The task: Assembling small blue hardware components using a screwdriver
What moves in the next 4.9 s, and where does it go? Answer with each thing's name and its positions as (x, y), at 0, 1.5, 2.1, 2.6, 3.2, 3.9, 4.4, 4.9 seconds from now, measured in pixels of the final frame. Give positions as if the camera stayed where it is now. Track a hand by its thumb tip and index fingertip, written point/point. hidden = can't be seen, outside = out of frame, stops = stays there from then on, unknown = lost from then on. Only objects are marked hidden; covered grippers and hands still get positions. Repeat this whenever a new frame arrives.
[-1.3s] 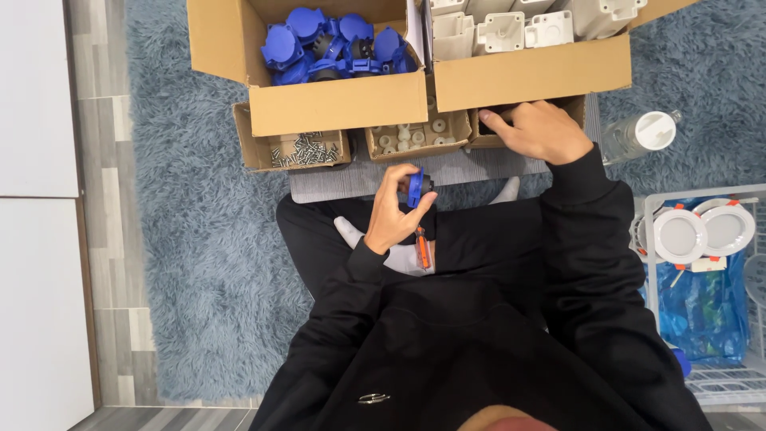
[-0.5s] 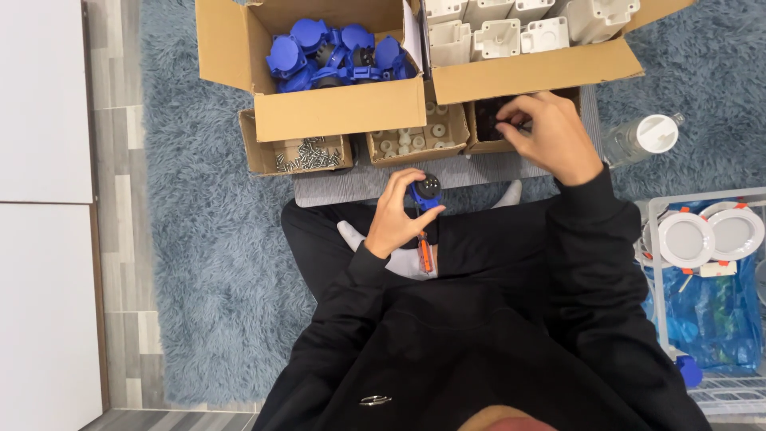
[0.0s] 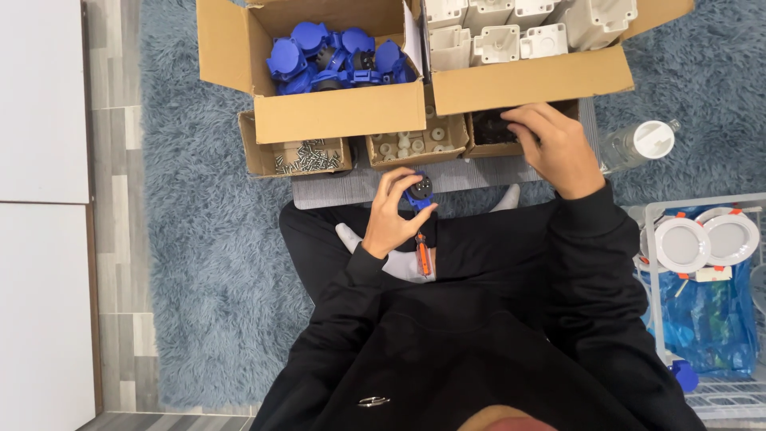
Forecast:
black rubber gasket: (507, 125) (447, 203) (433, 215) (428, 205) (420, 185) stops
left hand: (434, 204)/(419, 177) (429, 202)/(425, 170) (422, 219)/(427, 214) (412, 214)/(417, 213) (407, 192)/(414, 190) (413, 191)/(416, 190) (411, 194)/(413, 197) (427, 204)/(413, 187)
right hand: (514, 124)/(504, 120) (459, 198)/(463, 175) (445, 204)/(446, 191) (438, 220)/(439, 209) (433, 188)/(430, 186) (432, 188)/(429, 186) (435, 192)/(432, 193) (436, 192)/(432, 193)

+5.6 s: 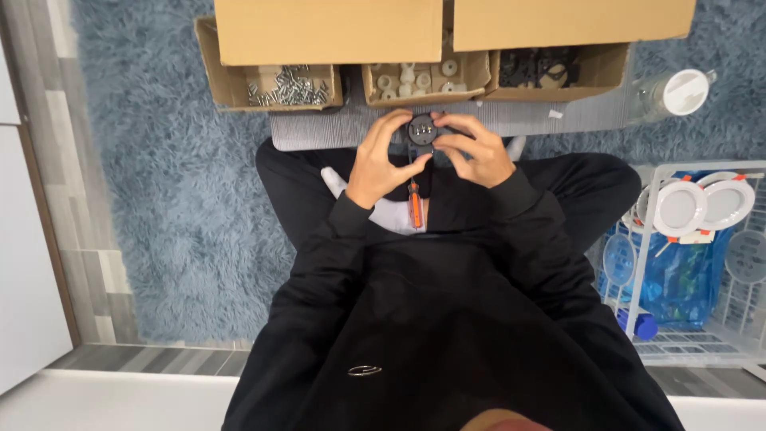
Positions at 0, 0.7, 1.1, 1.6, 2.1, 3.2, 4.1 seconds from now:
blue flip-lid socket: (421, 132) (423, 148) (424, 161) (406, 178) (396, 164) (428, 217) (377, 196)
black rubber gasket: (421, 134) (423, 152) (423, 164) (408, 180) (399, 163) hidden hidden
white plastic socket housing: hidden hidden hidden outside outside (447, 213) (396, 186)
left hand: (429, 152)/(411, 114) (425, 172)/(407, 126) (427, 181)/(412, 146) (405, 206)/(390, 155) (400, 189)/(389, 142) (435, 241)/(431, 203) (388, 185)/(388, 147)
right hand: (438, 140)/(434, 141) (445, 138)/(443, 129) (440, 149)/(441, 138) outside (653, 15)/outside (433, 227)/(436, 191) (399, 218)/(389, 171)

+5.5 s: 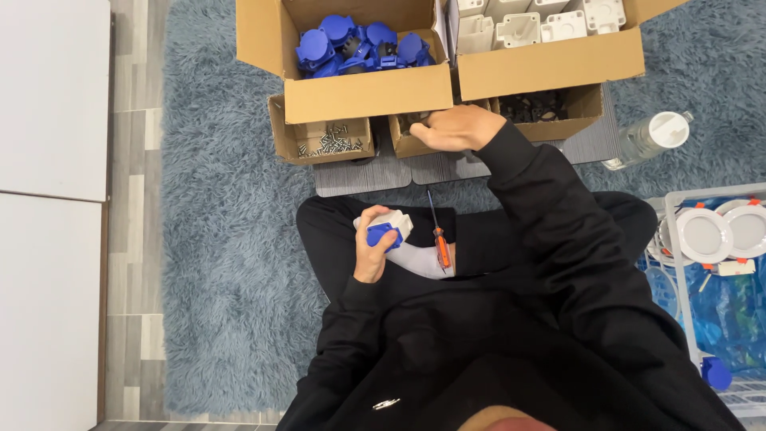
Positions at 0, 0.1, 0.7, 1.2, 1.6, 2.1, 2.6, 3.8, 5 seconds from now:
blue flip-lid socket: (382, 235) (381, 235) (385, 233) (384, 233) (386, 234) (393, 234) (398, 237) (448, 265) (424, 173)
white plastic socket housing: (396, 224) (397, 224) (400, 225) (401, 224) (404, 224) (407, 225) (410, 228) (448, 244) (427, 177)
small white round plug: hidden hidden hidden (432, 126) (443, 204) (423, 231) (426, 232) hidden (444, 170)
left hand: (396, 229)/(386, 211) (393, 225)/(388, 211) (397, 223)/(394, 212) (396, 223)/(394, 213) (397, 222)/(397, 211) (404, 225)/(402, 213) (416, 233)/(408, 214) (467, 269)/(467, 239) (436, 194)/(419, 158)
right hand: (410, 128)/(434, 143) (408, 128)/(433, 143) (405, 127)/(428, 139) (435, 132)/(439, 128) (449, 208)/(446, 200) (425, 237)/(423, 229) (428, 240)/(427, 231) (450, 222)/(457, 249) (498, 292)/(480, 278)

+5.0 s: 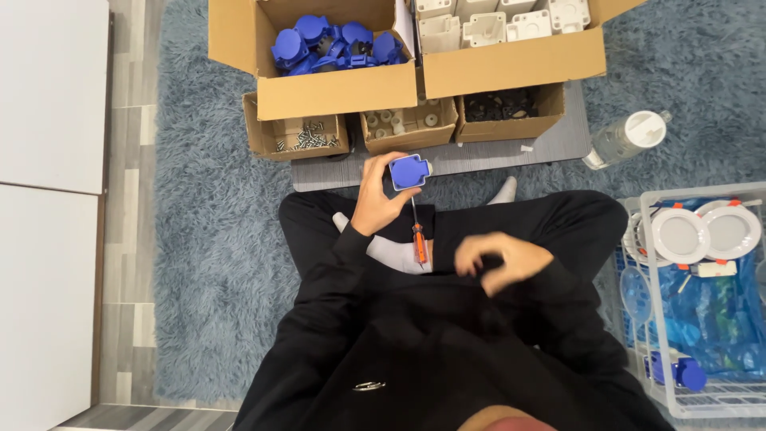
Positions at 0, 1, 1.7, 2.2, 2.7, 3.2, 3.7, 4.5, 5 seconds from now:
blue flip-lid socket: (408, 171) (421, 159) stops
orange-handled screwdriver: (418, 235) (408, 199) (371, 127) (301, 107) (298, 105) (329, 97) (351, 95) (362, 95) (368, 98)
left hand: (422, 192)/(404, 155) (426, 177)/(406, 146) (380, 213)/(378, 207) (384, 209)/(381, 205) (387, 210)/(384, 207) (337, 187)/(331, 180) (312, 147)/(306, 132) (314, 132)/(311, 119) (315, 133)/(311, 125)
right hand: (479, 290)/(462, 276) (430, 228)/(423, 223) (480, 181)/(500, 158) (397, 145)/(413, 130) (349, 137)/(352, 123) (399, 124)/(421, 108) (428, 118)/(455, 101) (429, 113)/(454, 93) (436, 112)/(462, 94)

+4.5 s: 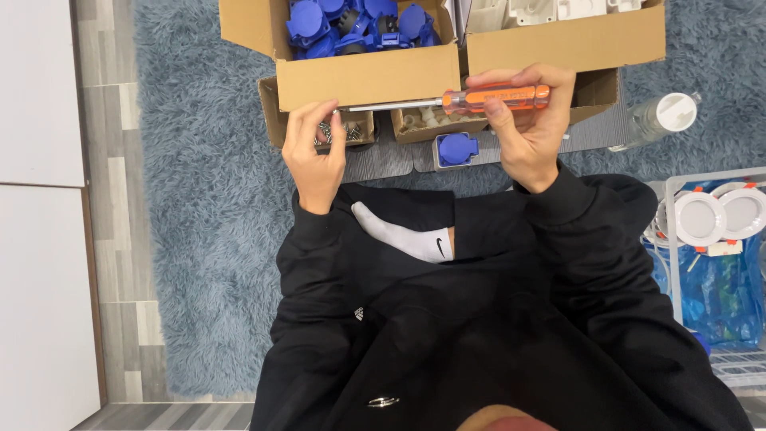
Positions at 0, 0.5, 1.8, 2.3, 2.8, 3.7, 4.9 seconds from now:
orange-handled screwdriver: (469, 102) (475, 104) (562, 104) (555, 122) (538, 113) (508, 97) (521, 98)
small silver screw: (342, 109) (347, 112) (429, 161) (473, 153) (471, 147) (468, 138) (468, 140)
left hand: (337, 119)/(336, 105) (339, 121)/(337, 111) (430, 175)/(429, 151) (464, 177)/(453, 144) (461, 170)/(458, 155) stops
right hand: (486, 103)/(520, 82) (495, 103)/(530, 83) (559, 108)/(652, 43) (549, 119)/(617, 80) unknown

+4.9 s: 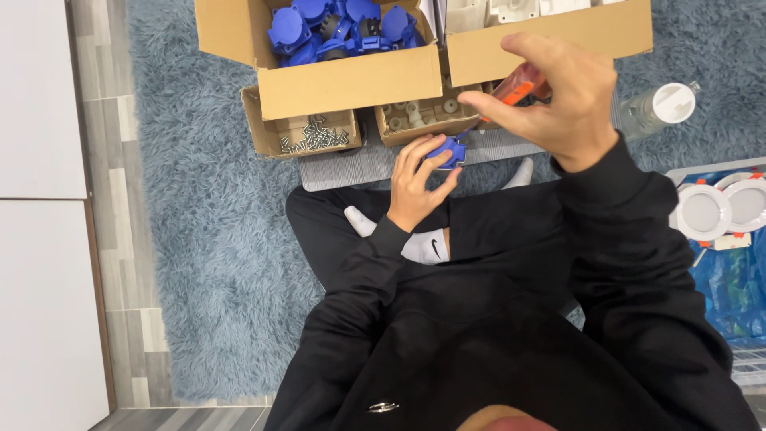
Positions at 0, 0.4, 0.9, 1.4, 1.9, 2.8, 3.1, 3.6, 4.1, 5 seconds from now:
orange-handled screwdriver: (507, 96) (497, 100) (500, 93) (492, 107) (496, 100) (500, 104) (498, 104) (503, 101) (500, 104) (504, 111)
right hand: (465, 86)/(510, 43) (515, 116)/(489, 38) (452, 95)/(489, 46) (494, 124)/(481, 64) (451, 101)/(484, 53) (452, 100)/(492, 52) (510, 127)/(485, 50) (460, 93)/(511, 56) (498, 121)/(495, 57) (490, 120)/(502, 77)

